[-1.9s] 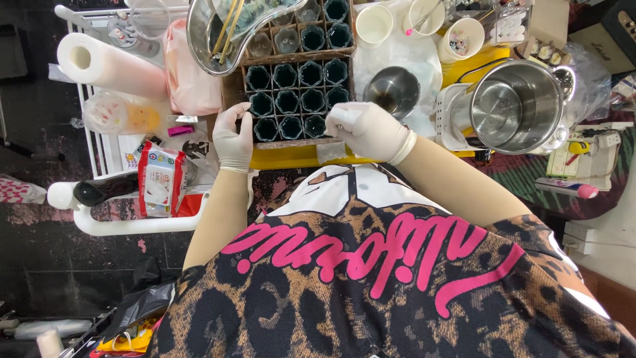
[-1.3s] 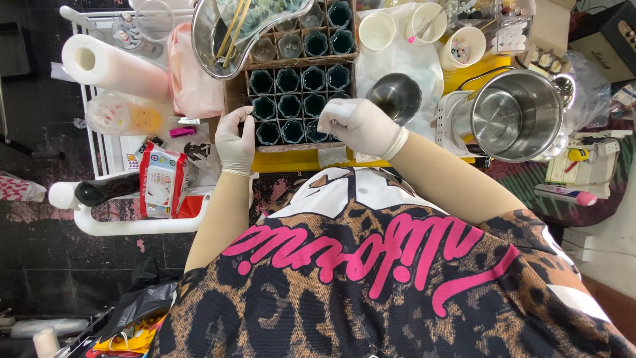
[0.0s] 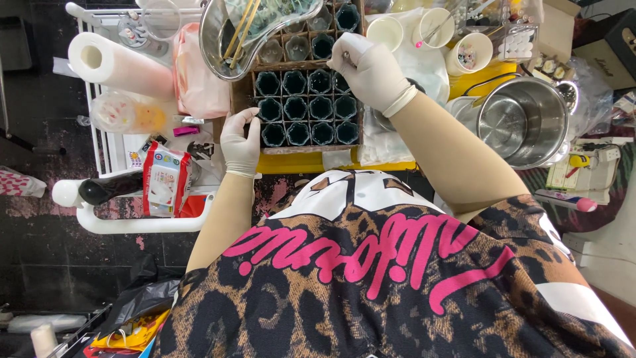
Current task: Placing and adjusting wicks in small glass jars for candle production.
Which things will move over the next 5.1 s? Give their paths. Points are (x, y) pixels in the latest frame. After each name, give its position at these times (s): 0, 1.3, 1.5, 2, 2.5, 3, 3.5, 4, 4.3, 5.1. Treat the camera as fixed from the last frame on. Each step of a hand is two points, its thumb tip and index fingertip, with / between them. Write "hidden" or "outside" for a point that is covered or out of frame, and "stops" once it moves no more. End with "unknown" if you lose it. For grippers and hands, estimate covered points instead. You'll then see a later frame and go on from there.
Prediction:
thin metal wick tool: (346, 57) (350, 32) (349, 30) (352, 33) (358, 33) (355, 42) (353, 60) (346, 55) (342, 49) (325, 60)
right hand: (337, 63)/(340, 61) (338, 41)/(342, 43) (335, 40)/(342, 41) (340, 40)/(345, 41) (338, 44)/(354, 42) (334, 53)/(349, 50) (333, 69)/(346, 66) (330, 60)/(342, 61) (326, 56)/(338, 54) (310, 67)/(325, 64)

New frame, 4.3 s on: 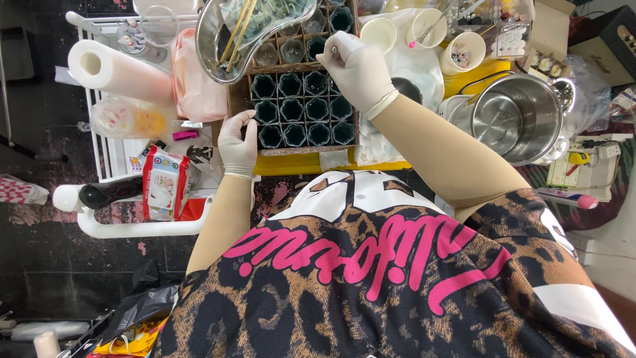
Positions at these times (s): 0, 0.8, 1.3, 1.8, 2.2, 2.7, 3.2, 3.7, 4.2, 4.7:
thin metal wick tool: (335, 51) (318, 62) (319, 55) (339, 34) (341, 29) (338, 29) (342, 21) (341, 29) (347, 45) (331, 67)
right hand: (319, 58)/(331, 56) (303, 69)/(318, 66) (303, 62)/(319, 60) (320, 42)/(338, 44) (317, 41)/(339, 38) (315, 40)/(336, 37) (319, 31)/(341, 30) (317, 41)/(341, 37) (320, 57)/(342, 51) (312, 81)/(321, 70)

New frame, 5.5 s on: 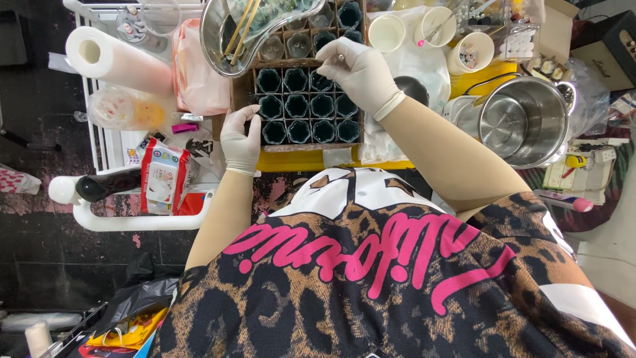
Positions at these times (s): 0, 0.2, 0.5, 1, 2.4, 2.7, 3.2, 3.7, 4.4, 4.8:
thin metal wick tool: (341, 58) (344, 62) (343, 62) (337, 66) (306, 59) (299, 50) (293, 44) (275, 26) (273, 28) (302, 15)
right hand: (320, 71)/(322, 59) (326, 71)/(323, 65) (326, 74)/(324, 66) (321, 77)/(319, 70) (293, 66)/(289, 60) (286, 56)/(283, 50) (282, 56)/(279, 46) (269, 37)/(274, 35) (267, 41)/(270, 39) (287, 28)/(291, 26)

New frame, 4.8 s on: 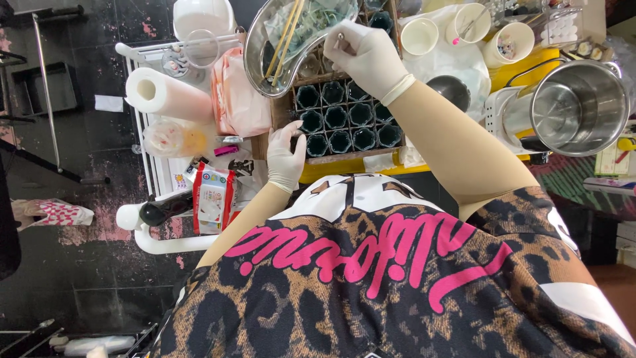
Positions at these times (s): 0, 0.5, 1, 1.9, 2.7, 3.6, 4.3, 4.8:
thin metal wick tool: (341, 38) (360, 40) (370, 48) (373, 36) (365, 43) (349, 80) (353, 73) (364, 98)
right hand: (328, 52)/(331, 50) (342, 51)/(342, 49) (350, 57)/(351, 53) (352, 48)/(351, 42) (346, 53)/(346, 48) (331, 88)/(332, 81) (338, 77)/(337, 72) (347, 108)/(346, 100)

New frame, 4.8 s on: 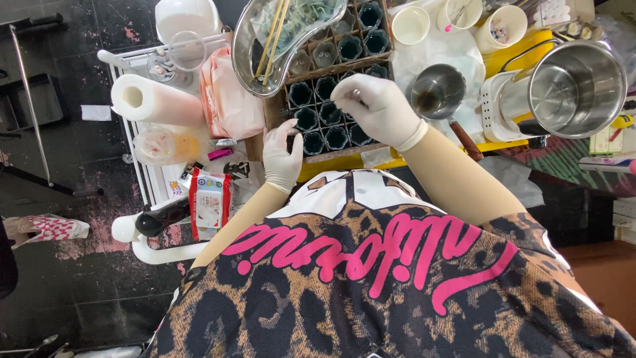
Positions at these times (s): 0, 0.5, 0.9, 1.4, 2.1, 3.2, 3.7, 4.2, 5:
thin metal wick tool: (356, 93) (364, 72) (369, 69) (368, 79) (370, 81) (336, 65) (330, 60) (333, 63) (343, 62)
right hand: (339, 105)/(337, 97) (346, 84)/(345, 80) (349, 82)/(350, 80) (350, 90)/(346, 86) (352, 91)/(348, 87) (328, 80)/(330, 73) (321, 76)/(325, 72) (324, 76)/(327, 74) (331, 75)/(334, 72)

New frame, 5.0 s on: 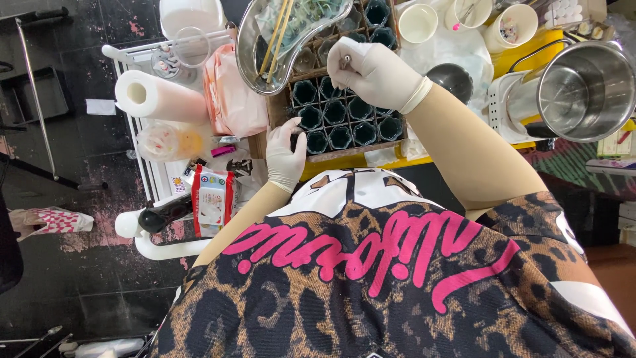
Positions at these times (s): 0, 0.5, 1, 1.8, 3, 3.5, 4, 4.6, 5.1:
thin metal wick tool: (347, 61) (356, 59) (350, 65) (318, 83) (380, 110) (389, 130) (372, 148) (339, 153) (342, 156)
right hand: (335, 74)/(338, 71) (346, 73)/(349, 72) (339, 80)/(342, 76) (312, 95)/(317, 90) (361, 116)/(358, 111) (371, 133)/(368, 131) (361, 149)/(358, 150) (338, 157)/(328, 157) (337, 160)/(333, 160)

